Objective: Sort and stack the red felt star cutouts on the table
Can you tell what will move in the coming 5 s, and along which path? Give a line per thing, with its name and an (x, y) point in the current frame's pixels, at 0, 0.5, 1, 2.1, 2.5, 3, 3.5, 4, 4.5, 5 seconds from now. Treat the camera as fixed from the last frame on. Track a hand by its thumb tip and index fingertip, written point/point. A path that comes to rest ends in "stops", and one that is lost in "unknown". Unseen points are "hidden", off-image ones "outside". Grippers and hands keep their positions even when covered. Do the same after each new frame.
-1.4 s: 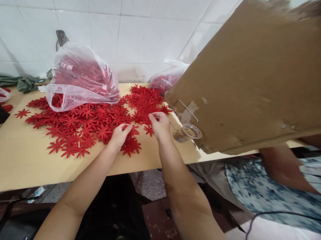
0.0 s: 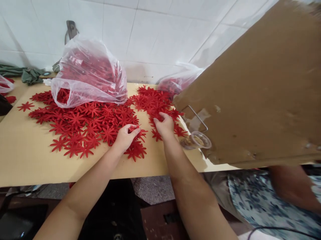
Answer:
small stack of red felt stars: hidden (156, 127) (154, 123) (147, 131) (146, 133) stops
left hand: (140, 130)/(138, 129) (140, 130)/(138, 129) (138, 129)/(137, 126) (141, 133)/(142, 131) (140, 136)/(144, 129) (142, 134)/(143, 134) (139, 132)/(139, 136) (139, 131)/(136, 137) (141, 134)/(142, 133) (139, 131)/(138, 136)
right hand: (155, 118)/(158, 113) (156, 125)/(155, 124) (146, 122)/(149, 117) (149, 125)/(149, 132) (146, 127)/(148, 130) (145, 130)/(149, 129) (141, 134)/(144, 131) (144, 131)/(144, 131) (143, 133)/(145, 131) (141, 133)/(143, 132)

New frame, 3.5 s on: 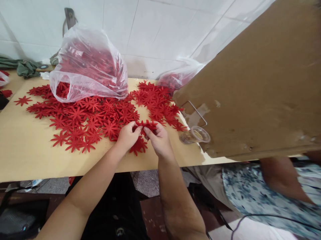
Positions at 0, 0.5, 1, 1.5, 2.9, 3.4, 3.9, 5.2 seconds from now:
left hand: (141, 127)/(140, 130) (142, 125)/(138, 131) (143, 128)/(144, 127) (141, 125)/(140, 130) (137, 126)/(139, 123) (141, 125)/(140, 121) (136, 123)/(137, 123) (131, 119)/(132, 122)
right hand: (144, 127)/(146, 125) (146, 125)/(147, 125) (145, 127)/(147, 125) (143, 127)/(146, 127) (140, 125)/(142, 125) (139, 126)/(142, 125) (138, 125)/(140, 126) (145, 120)/(145, 123)

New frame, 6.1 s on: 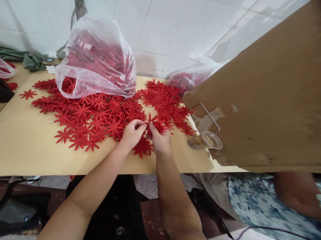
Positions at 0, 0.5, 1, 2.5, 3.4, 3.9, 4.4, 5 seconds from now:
small stack of red felt stars: (155, 127) (158, 127) (157, 127) (157, 126) (174, 115) hidden hidden hidden
right hand: (150, 121)/(149, 126) (152, 121)/(152, 127) (149, 123)/(151, 122) (149, 124)/(151, 124) (168, 102)/(166, 112) (154, 112)/(155, 111) (144, 127)/(145, 124) (152, 126)/(152, 126)

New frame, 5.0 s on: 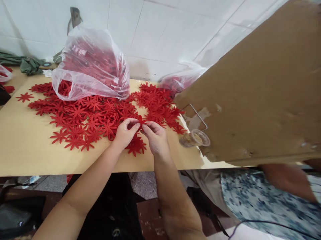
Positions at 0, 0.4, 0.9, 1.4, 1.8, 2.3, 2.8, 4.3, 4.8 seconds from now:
red felt star cutout: (141, 124) (143, 127) (147, 129) (140, 129) (132, 131) (123, 132) (122, 134) (160, 112) hidden
left hand: (139, 124)/(138, 122) (140, 132)/(142, 125) (132, 141)/(137, 132) (126, 135)/(130, 130) (122, 133)/(125, 128) (125, 136)/(125, 125) (118, 132)/(120, 130) (118, 131)/(120, 127) (166, 115)/(163, 115)
right hand: (143, 125)/(144, 125) (142, 128)/(141, 128) (148, 131)/(146, 130) (141, 130)/(142, 129) (132, 129)/(134, 132) (125, 129)/(128, 135) (124, 131)/(126, 136) (152, 109)/(157, 106) (134, 149)/(139, 136)

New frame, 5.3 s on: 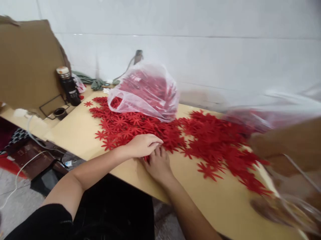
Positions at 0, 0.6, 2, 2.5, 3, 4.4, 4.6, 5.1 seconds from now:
black thermos with cream flip lid: (69, 87) (69, 87) (77, 85) (83, 88) (88, 90) hidden (87, 90) (88, 94)
torn cardboard divider on black wire stand: (29, 67) (29, 67) (29, 67) (28, 67) (25, 66) (33, 65) (31, 66) (20, 68)
left hand: (157, 143)/(165, 144) (94, 124)/(99, 121) (68, 114)/(64, 107) (27, 99)/(7, 95) (29, 99)/(11, 96) (33, 97)/(19, 93) (31, 99)/(22, 96) (21, 105)/(11, 101)
right hand: (142, 157)/(152, 146) (122, 131)/(121, 128) (70, 87)/(81, 83) (77, 91)/(86, 88) (82, 93)/(91, 88) unknown

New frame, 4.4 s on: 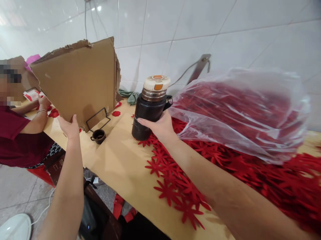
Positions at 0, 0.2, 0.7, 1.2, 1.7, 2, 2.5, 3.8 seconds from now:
black thermos with cream flip lid: hidden (149, 114) (156, 123) (156, 129) (157, 137) (139, 151) (142, 153) (144, 160)
torn cardboard divider on black wire stand: (81, 85) (81, 85) (71, 89) (57, 96) (47, 105) stops
left hand: (75, 116)/(63, 113) (73, 119)/(66, 116) (64, 125)/(56, 122) (53, 136)/(41, 135) (43, 153)/(21, 155) (104, 144)/(107, 132) (143, 122)/(136, 123) (161, 148)/(146, 120)

